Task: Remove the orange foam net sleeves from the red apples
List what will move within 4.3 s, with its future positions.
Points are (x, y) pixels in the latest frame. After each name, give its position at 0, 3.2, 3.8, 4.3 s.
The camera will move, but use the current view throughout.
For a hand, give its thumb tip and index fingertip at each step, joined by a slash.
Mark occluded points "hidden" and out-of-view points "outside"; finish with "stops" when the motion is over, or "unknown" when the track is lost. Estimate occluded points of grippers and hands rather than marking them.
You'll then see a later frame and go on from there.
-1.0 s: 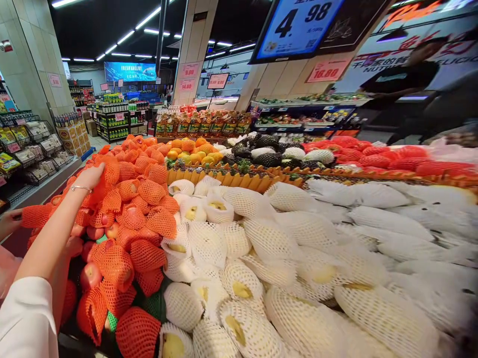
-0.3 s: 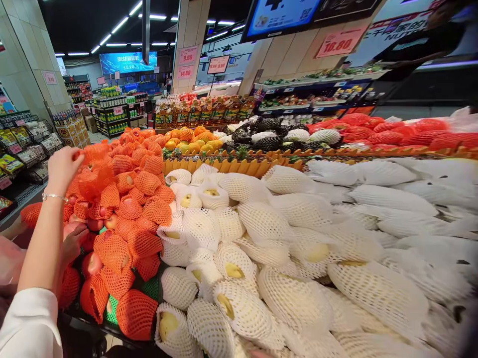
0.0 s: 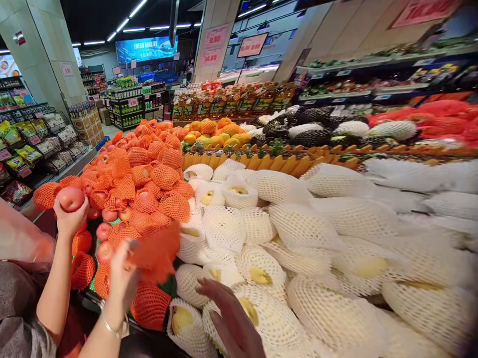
orange foam net sleeve: (155, 254) hidden (136, 313) (138, 310)

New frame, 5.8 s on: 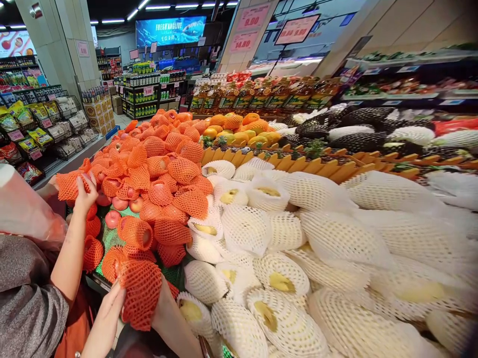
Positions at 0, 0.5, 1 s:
orange foam net sleeve: (140, 292) (126, 277) hidden
red apple: (138, 288) (126, 277) hidden
left hand: (92, 190)/(96, 171) (117, 275)/(124, 248) unknown

